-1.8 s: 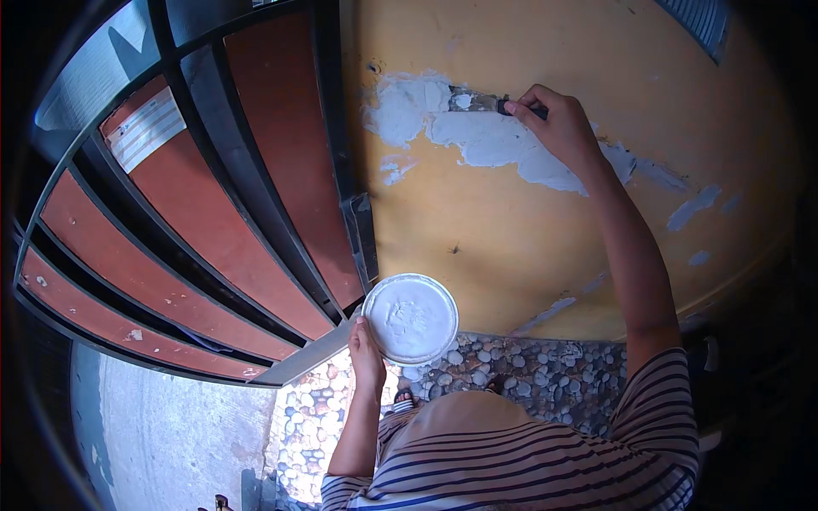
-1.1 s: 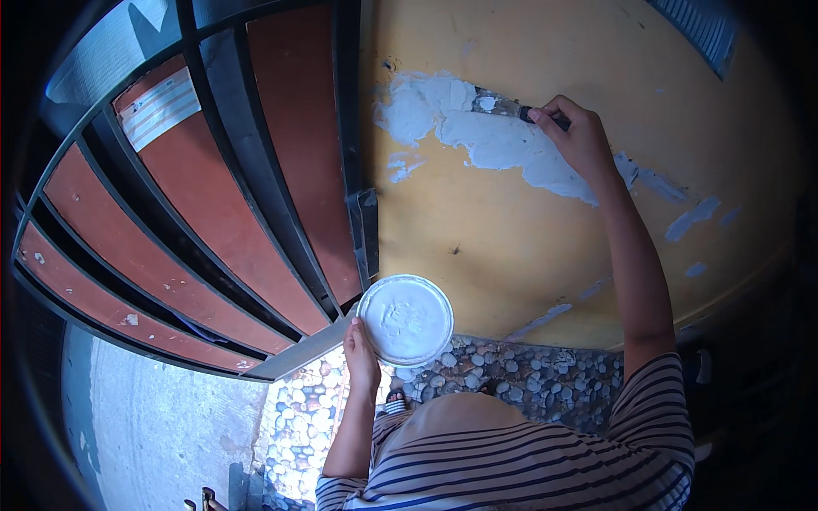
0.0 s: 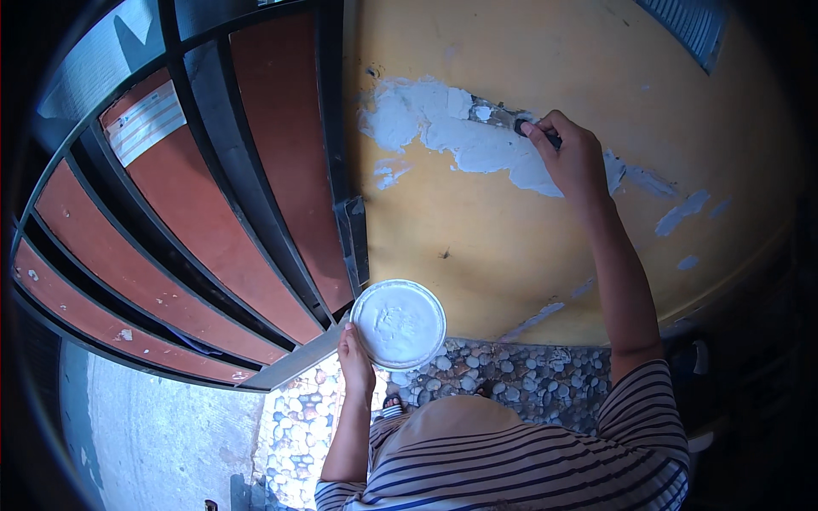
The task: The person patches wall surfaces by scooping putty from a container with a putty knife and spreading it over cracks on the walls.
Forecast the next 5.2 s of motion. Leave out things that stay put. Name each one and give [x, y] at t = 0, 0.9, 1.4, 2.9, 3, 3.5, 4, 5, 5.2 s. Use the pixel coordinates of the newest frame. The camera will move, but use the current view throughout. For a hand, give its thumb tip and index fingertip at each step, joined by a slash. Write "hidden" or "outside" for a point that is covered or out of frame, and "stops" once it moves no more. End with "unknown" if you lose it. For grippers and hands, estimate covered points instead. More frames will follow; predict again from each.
putty knife with black handle: [500, 118] [466, 114] [471, 124] [518, 131] [498, 128] [537, 139] [552, 254] [508, 359] [521, 367]
round white lid of putty: [397, 324] [407, 319] [402, 321] [409, 323] [410, 321] [410, 322] [425, 321] [449, 337] [461, 345]
left hand: [346, 324]/[362, 319] [355, 315]/[370, 310] [351, 318]/[365, 314] [358, 317]/[375, 315] [358, 316]/[375, 314] [361, 315]/[375, 313] [377, 312]/[392, 311] [409, 319]/[419, 318] [423, 328]/[429, 325]
right hand: [526, 127]/[540, 135] [490, 123]/[509, 127] [498, 133]/[516, 141] [542, 144]/[553, 158] [522, 144]/[535, 157] [561, 156]/[571, 168] [576, 274]/[569, 281] [517, 382]/[511, 379] [531, 390]/[521, 386]

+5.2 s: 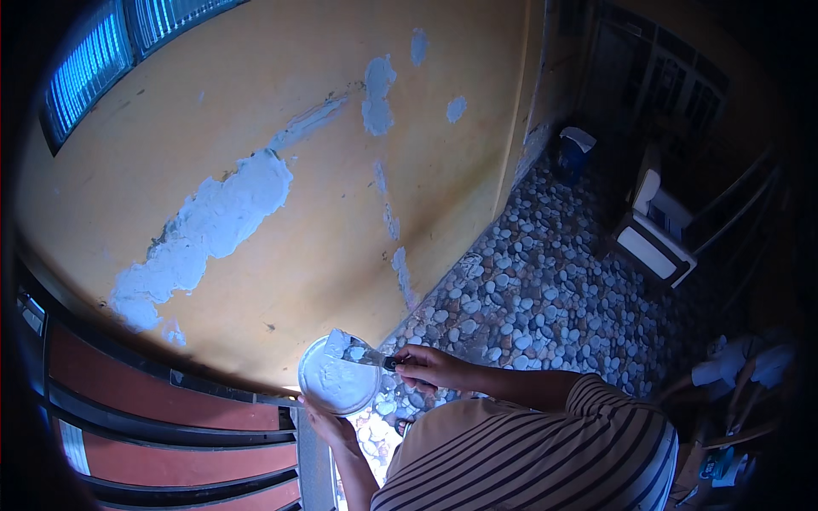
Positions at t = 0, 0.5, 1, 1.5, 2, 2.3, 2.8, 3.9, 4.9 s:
putty knife with black handle: [372, 358] [469, 341] [529, 333] [546, 332] [558, 315] [566, 307] [588, 276] [594, 184] [590, 143]
round white lid of putty: [340, 374] [412, 365] [473, 343] [494, 341] [495, 333] [502, 323] [535, 282] [559, 202] [560, 149]
left hand: [297, 396]/[309, 384] [372, 382]/[380, 366] [436, 350]/[445, 338] [458, 345]/[467, 334] [459, 335]/[468, 324] [468, 324]/[477, 315] [505, 275]/[513, 273] [541, 198]/[543, 198] [547, 149]/[545, 151]
right hand: [398, 366]/[393, 366] [491, 353]/[480, 351] [547, 349]/[536, 347] [563, 345]/[552, 345] [575, 328]/[563, 329] [582, 325]/[571, 325] [605, 292]/[596, 295] [609, 191]/[602, 195] [601, 141]/[597, 143]

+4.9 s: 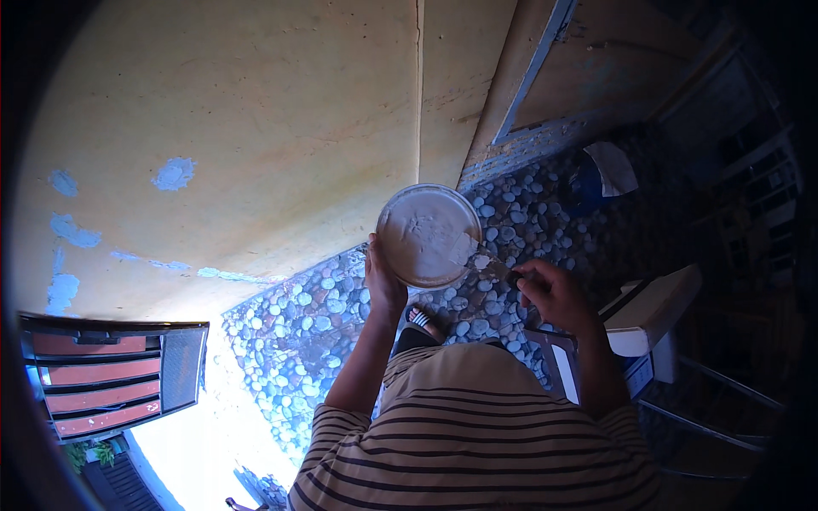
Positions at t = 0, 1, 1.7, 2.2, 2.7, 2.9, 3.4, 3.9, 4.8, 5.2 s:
putty knife with black handle: [493, 268] [474, 212] [479, 195] [488, 161] [476, 161] [472, 166] [470, 182] [458, 198] [458, 175] [459, 176]
round white lid of putty: [428, 235] [436, 217] [448, 196] [440, 176] [438, 187] [432, 189] [417, 187] [411, 180] [422, 176] [423, 173]
left hand: [368, 236]/[391, 225] [383, 235]/[400, 219] [397, 209]/[411, 198] [385, 193]/[405, 179] [374, 201]/[394, 186] [370, 206]/[390, 191] [360, 209]/[377, 192] [362, 208]/[375, 189] [371, 202]/[384, 186] [371, 198]/[382, 183]
right hand: [523, 282]/[518, 275] [502, 211]/[494, 207] [508, 195]/[498, 192] [524, 174]/[510, 161] [512, 156]/[495, 151] [510, 157]/[491, 153] [508, 177]/[492, 174] [495, 202]/[480, 195] [492, 186]/[480, 177] [494, 187]/[481, 177]

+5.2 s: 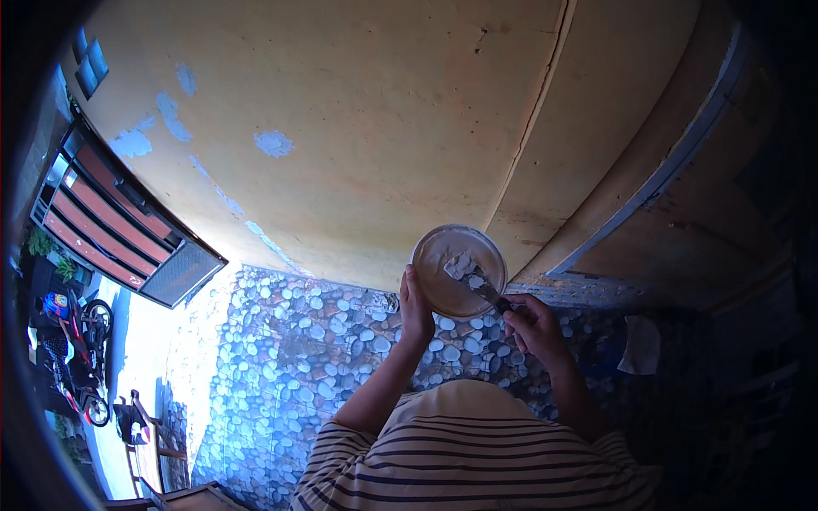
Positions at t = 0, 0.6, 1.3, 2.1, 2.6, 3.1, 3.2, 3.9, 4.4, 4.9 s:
putty knife with black handle: [484, 290] [476, 287] [465, 295] [440, 287] [448, 274] [485, 191] [502, 151] [523, 78] [527, 86] [521, 75]
round white lid of putty: [459, 271] [445, 276] [435, 282] [406, 271] [405, 262] [411, 254] [409, 256] [392, 256] stops
left hand: [406, 267]/[424, 260] [394, 274]/[412, 266] [384, 278]/[407, 272] [355, 262]/[378, 259] [354, 250]/[379, 248] [356, 248]/[378, 241] [357, 255]/[377, 248] [341, 254]/[363, 248] [338, 253]/[359, 248] [341, 259]/[359, 253]
right hand: [506, 315]/[502, 301] [500, 312]/[498, 296] [493, 319]/[482, 303] [462, 307]/[459, 298] [470, 300]/[460, 295] [513, 219]/[498, 210] [527, 188]/[515, 174] [544, 110]/[546, 85] [544, 117]/[545, 92] [545, 111]/[544, 84]

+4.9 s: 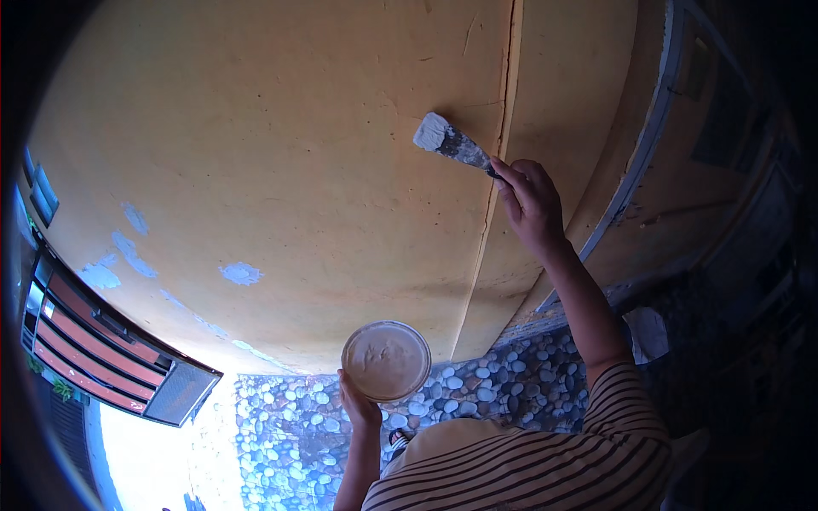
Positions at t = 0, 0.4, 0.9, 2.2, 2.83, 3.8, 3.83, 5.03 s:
putty knife with black handle: [472, 155] [474, 156] [464, 179] [480, 164] [486, 152] [493, 155] [494, 163] [469, 170]
left hand: [341, 374]/[356, 360] [341, 371]/[358, 358] [342, 372]/[359, 360] [341, 369]/[359, 357] [342, 366]/[360, 355] [347, 366]/[366, 355] [347, 366]/[366, 355] [350, 363]/[373, 353]
right hand: [503, 184]/[498, 160] [500, 189]/[497, 165] [474, 214]/[482, 189] [484, 199]/[496, 177] [487, 192]/[501, 169] [493, 195]/[505, 174] [493, 198]/[506, 177] [473, 208]/[482, 188]

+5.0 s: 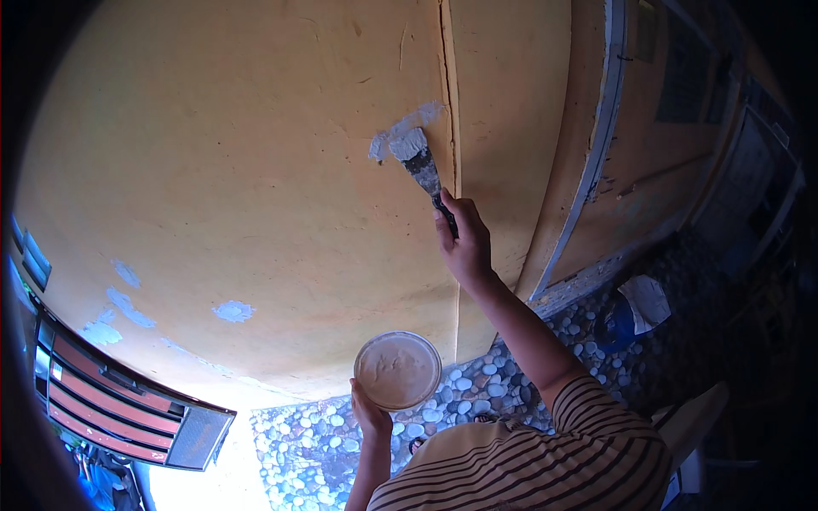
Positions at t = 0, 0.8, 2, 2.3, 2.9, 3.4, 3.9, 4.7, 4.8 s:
putty knife with black handle: [428, 178] [426, 163] [450, 159] [447, 159] [444, 151] [445, 170] [414, 172] [423, 203] [417, 202]
right hand: [438, 214]/[443, 193] [436, 204]/[444, 185] [468, 186]/[455, 189] [466, 180]/[450, 189] [462, 175]/[451, 190] [458, 190]/[443, 202] [432, 194]/[428, 207] [440, 219]/[437, 232] [437, 216]/[434, 228]

